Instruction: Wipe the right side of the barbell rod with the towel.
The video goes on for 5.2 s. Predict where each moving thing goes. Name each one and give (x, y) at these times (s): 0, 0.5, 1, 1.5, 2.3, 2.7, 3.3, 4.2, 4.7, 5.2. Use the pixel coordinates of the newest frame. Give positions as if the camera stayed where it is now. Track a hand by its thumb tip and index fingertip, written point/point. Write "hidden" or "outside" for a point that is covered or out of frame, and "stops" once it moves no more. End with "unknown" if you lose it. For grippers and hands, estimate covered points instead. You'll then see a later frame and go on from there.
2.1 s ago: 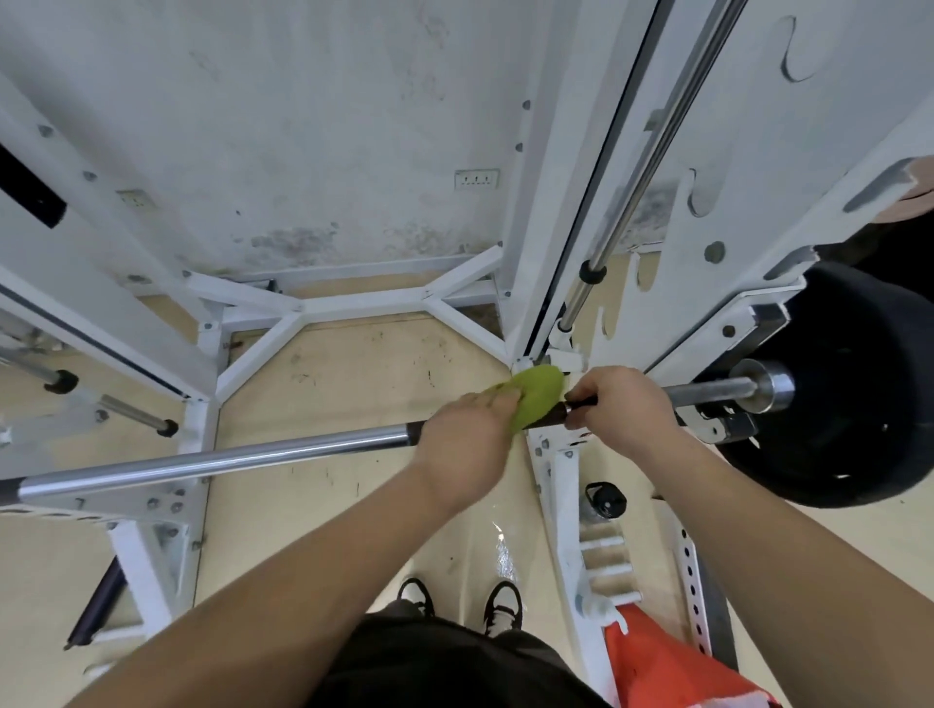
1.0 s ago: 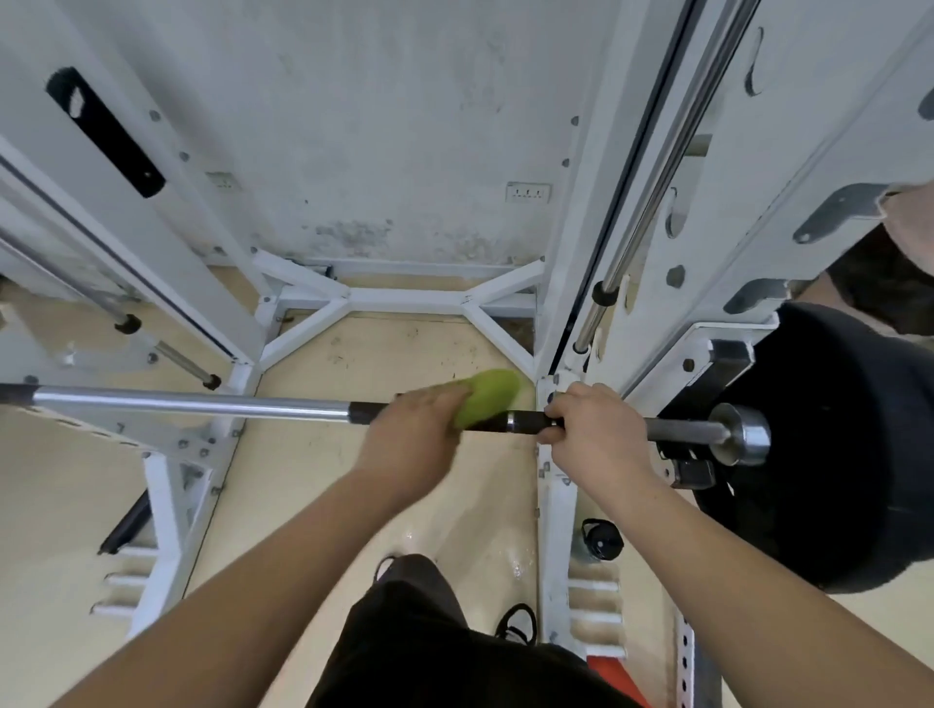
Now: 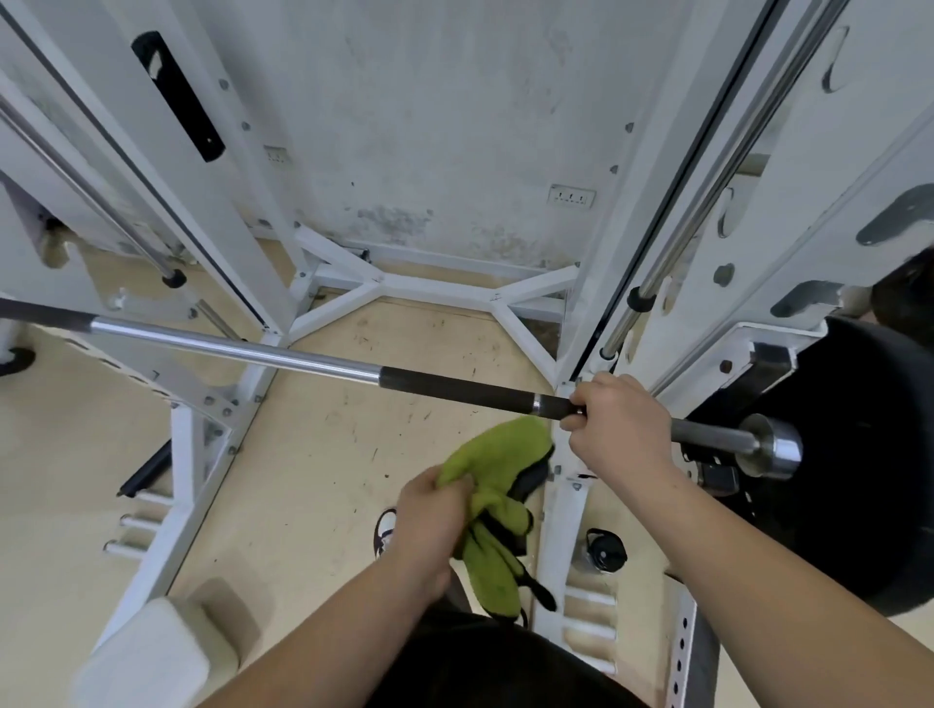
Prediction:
green towel with black trim: (498, 504) (506, 423) (458, 406) (538, 441) (527, 332) (573, 407) (605, 414) (610, 418) (681, 409) (669, 420)
left hand: (464, 483)/(477, 471) (506, 429)/(506, 412) (454, 412)/(450, 392) (509, 436)/(520, 419) (544, 364)/(541, 370) (576, 416)/(580, 404) (616, 430)/(639, 410) (606, 397)/(623, 391) (681, 464)/(715, 451) (637, 441)/(662, 435)
right hand: (576, 411)/(575, 406) (572, 411)/(575, 404) (572, 412)/(575, 402) (573, 409)/(573, 400) (660, 456)/(669, 450) (717, 487)/(694, 460) (722, 490)/(693, 463) (770, 441)/(771, 433) (900, 430)/outside (898, 417)/outside

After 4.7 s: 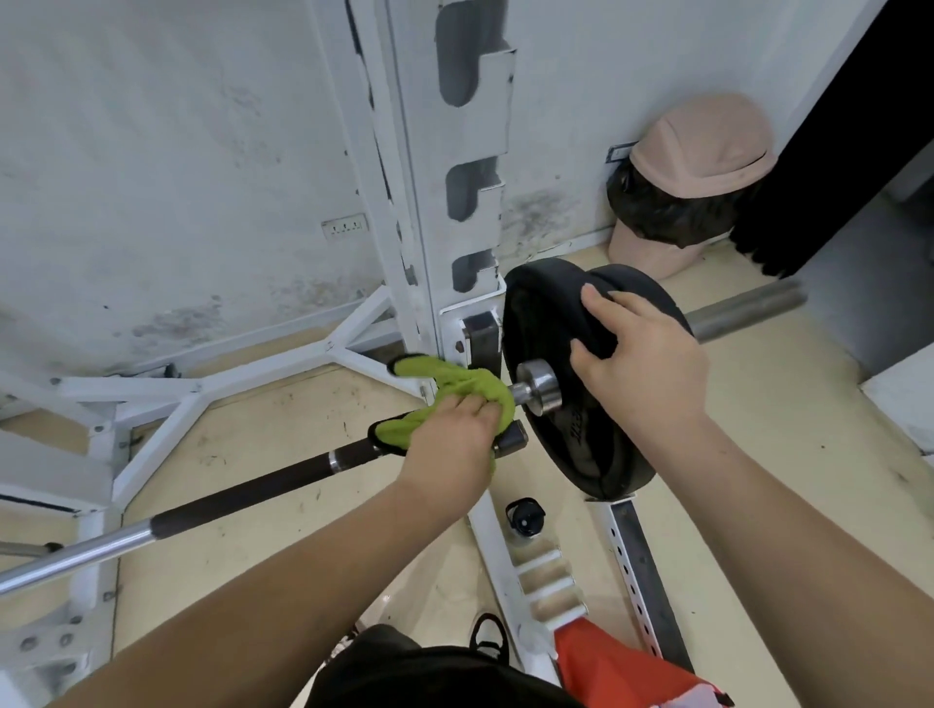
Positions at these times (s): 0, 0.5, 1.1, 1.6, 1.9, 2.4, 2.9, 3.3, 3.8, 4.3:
green towel with black trim: (452, 397) (448, 411) (441, 420) (405, 454) (457, 395) (485, 423) (523, 403) (509, 414) (502, 420) (497, 422)
left hand: (473, 444)/(495, 416) (430, 446)/(450, 426) (466, 437)/(481, 413) (403, 416)/(397, 410) (514, 448)/(482, 390) (495, 477)/(502, 414) (497, 427)/(535, 386) (469, 436)/(511, 391) (450, 474)/(487, 425) (442, 474)/(480, 426)

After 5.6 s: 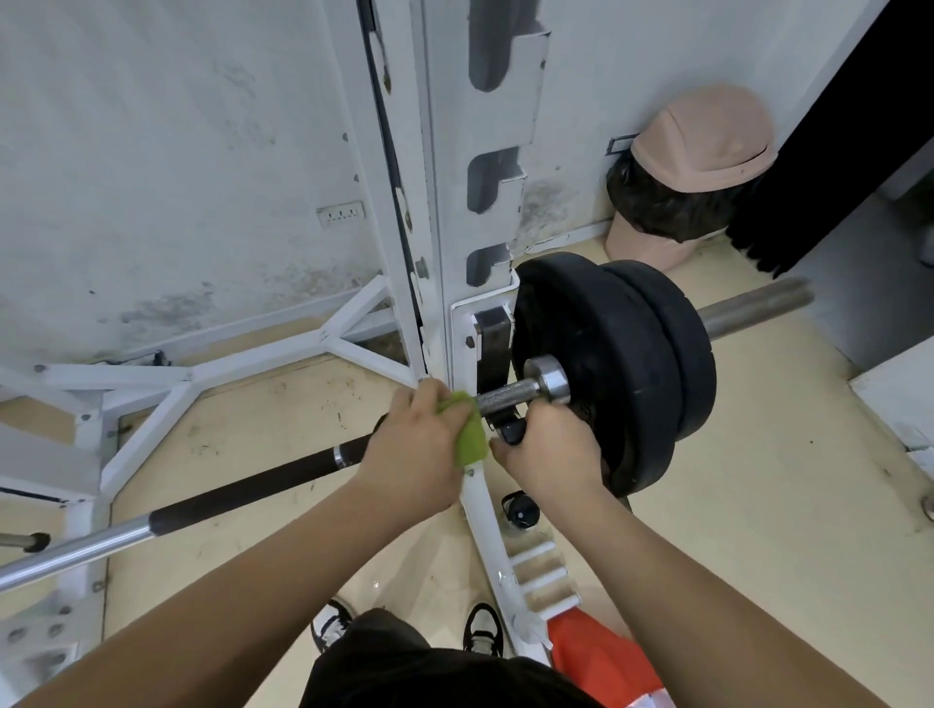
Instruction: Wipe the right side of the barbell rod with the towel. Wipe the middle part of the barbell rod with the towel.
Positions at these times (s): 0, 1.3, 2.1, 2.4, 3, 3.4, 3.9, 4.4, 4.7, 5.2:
green towel with black trim: (460, 431) hidden (373, 463) (411, 441) (381, 434) (327, 448) (318, 443) (381, 428) (423, 412) (299, 493)
left hand: (462, 460)/(466, 410) (460, 461)/(471, 402) (303, 468)/(313, 455) (303, 472)/(309, 453) (301, 473)/(303, 456) (306, 474)/(293, 473) (305, 474)/(301, 458) (303, 469)/(299, 454) (301, 469)/(303, 459) (238, 492)/(252, 468)
right hand: (499, 439)/(526, 435) (477, 463)/(440, 383) (398, 440)/(382, 432) (446, 420)/(421, 408) (406, 414)/(396, 418) (346, 434)/(338, 440) (345, 443)/(347, 439) (390, 446)/(376, 432) (451, 458)/(453, 434) (327, 492)/(330, 492)

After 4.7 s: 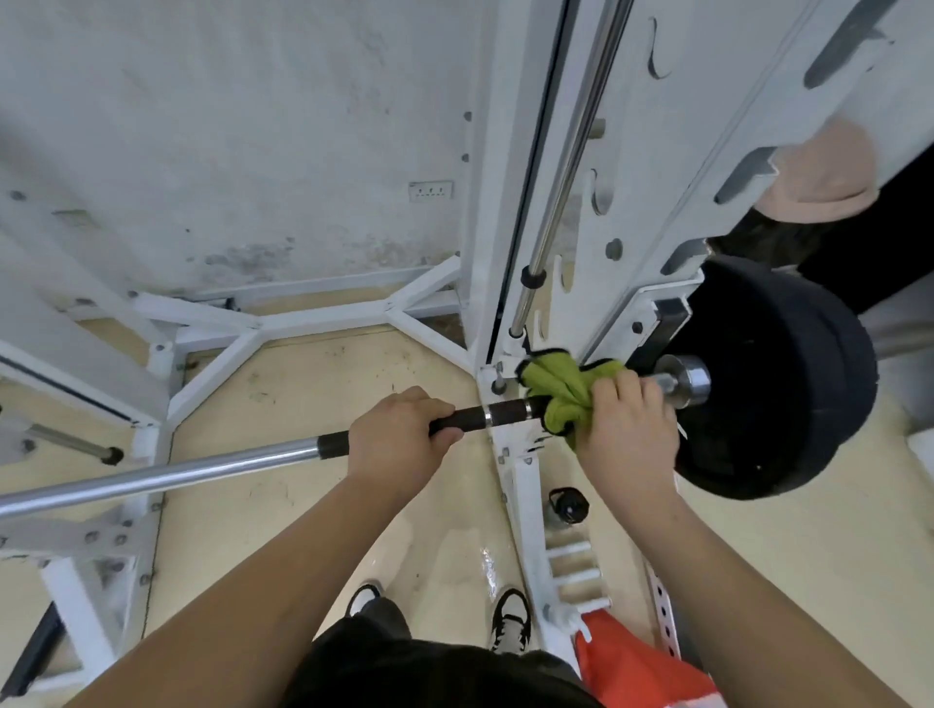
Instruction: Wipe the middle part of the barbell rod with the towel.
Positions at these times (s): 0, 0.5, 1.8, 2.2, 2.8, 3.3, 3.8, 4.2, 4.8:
green towel with black trim: (569, 387) (453, 442) (384, 453) (291, 476) (313, 416) (382, 403) (536, 366) (347, 419) (461, 390)
left hand: (458, 420)/(456, 412) (401, 431)/(410, 412) (288, 412)/(327, 393) (277, 408)/(315, 396) (237, 404)/(277, 389) (311, 397)/(351, 385) (369, 407)/(402, 375) (252, 397)/(278, 370) (331, 437)/(344, 382)
right hand: (592, 434)/(600, 412) (482, 445)/(486, 445) (399, 434)/(417, 437) (306, 445)/(313, 450) (317, 420)/(313, 423) (386, 423)/(386, 418) (543, 382)/(553, 384) (354, 478)/(351, 460) (469, 413)/(479, 407)

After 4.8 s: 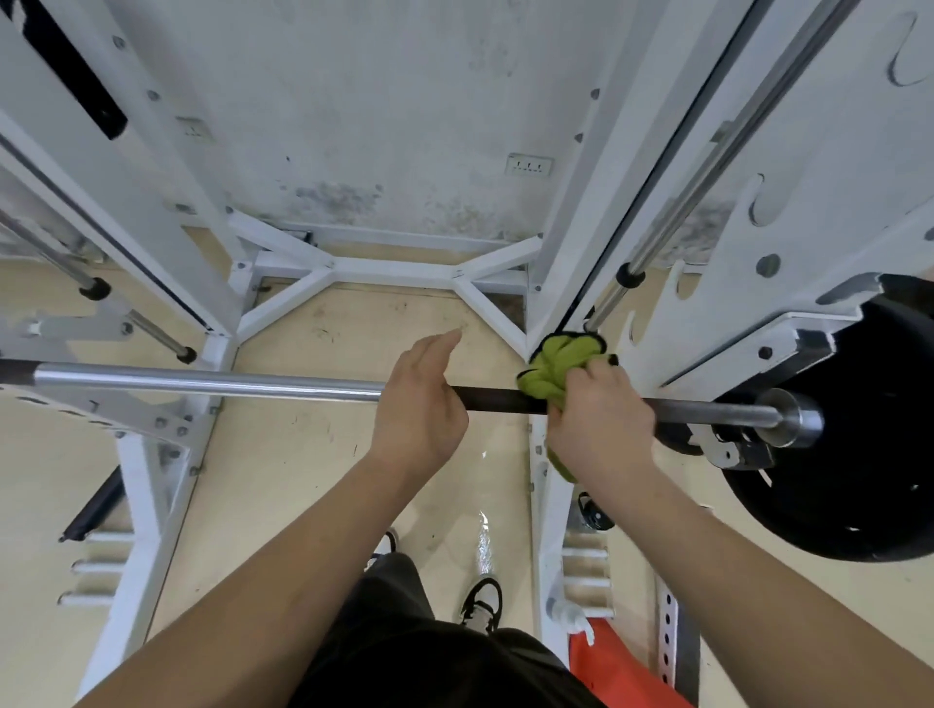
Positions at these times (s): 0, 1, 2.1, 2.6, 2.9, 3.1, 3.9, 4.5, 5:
green towel with black trim: (563, 374) (555, 410) (715, 433) (456, 421) (481, 411) (388, 406) (518, 429) (394, 474) (69, 414)
left hand: (432, 388)/(454, 339) (579, 461)/(542, 384) (703, 444)/(713, 420) (452, 386)/(440, 380) (465, 416)/(450, 403) (404, 403)/(403, 380) (509, 404)/(515, 384) (368, 460)/(384, 430) (49, 367)/(52, 370)
right hand: (567, 398)/(578, 395) (677, 427)/(671, 421) (742, 455)/(748, 470) (606, 442)/(599, 443) (553, 420)/(548, 415) (549, 429)/(544, 414) (643, 442)/(630, 427) (454, 396)/(441, 392) (123, 352)/(111, 345)

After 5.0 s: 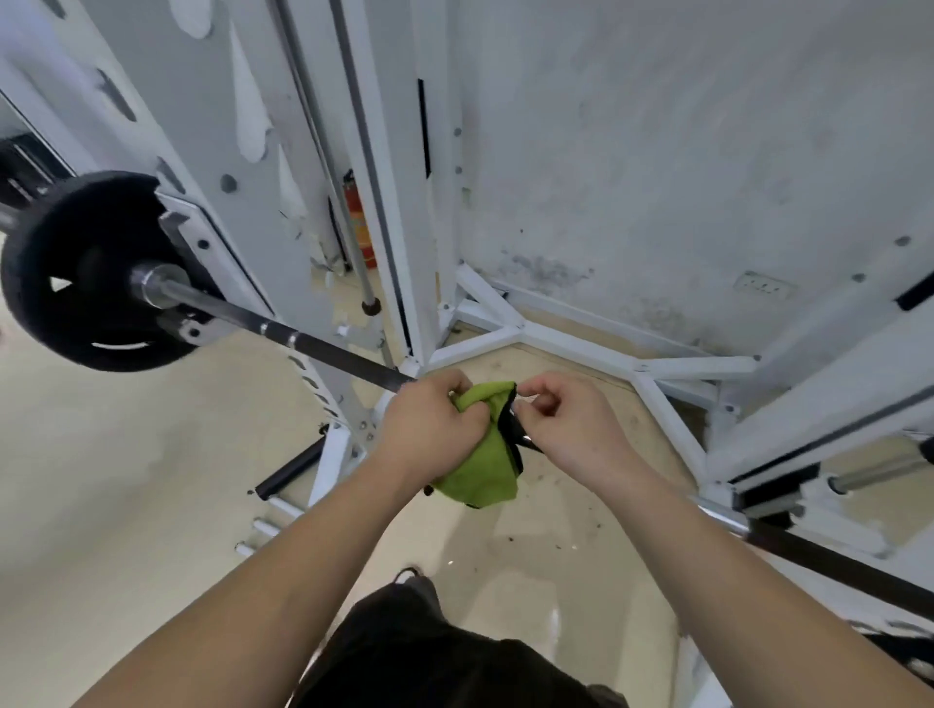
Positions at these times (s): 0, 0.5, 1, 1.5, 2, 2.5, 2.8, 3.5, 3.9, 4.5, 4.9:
green towel with black trim: (479, 447) (406, 366) (405, 356) (370, 361) (373, 364) (397, 370) (326, 338) (295, 329) (381, 360) (428, 387) (313, 339)
left hand: (479, 404)/(475, 405) (399, 379)/(412, 362) (397, 382)/(411, 373) (356, 335)/(362, 323) (306, 351)/(312, 335) (309, 347)/(313, 330) (308, 351)/(310, 334) (275, 335)/(270, 321) (275, 335)/(270, 319) (277, 341)/(267, 318) (279, 342)/(268, 318)
right hand: (520, 404)/(515, 396) (427, 379)/(430, 369) (416, 387)/(424, 388) (351, 379)/(377, 321) (363, 364)/(376, 365) (380, 369)/(401, 368) (309, 345)/(331, 346) (277, 326)/(297, 330) (330, 347)/(359, 352) (404, 368)/(424, 381) (318, 340)/(328, 346)

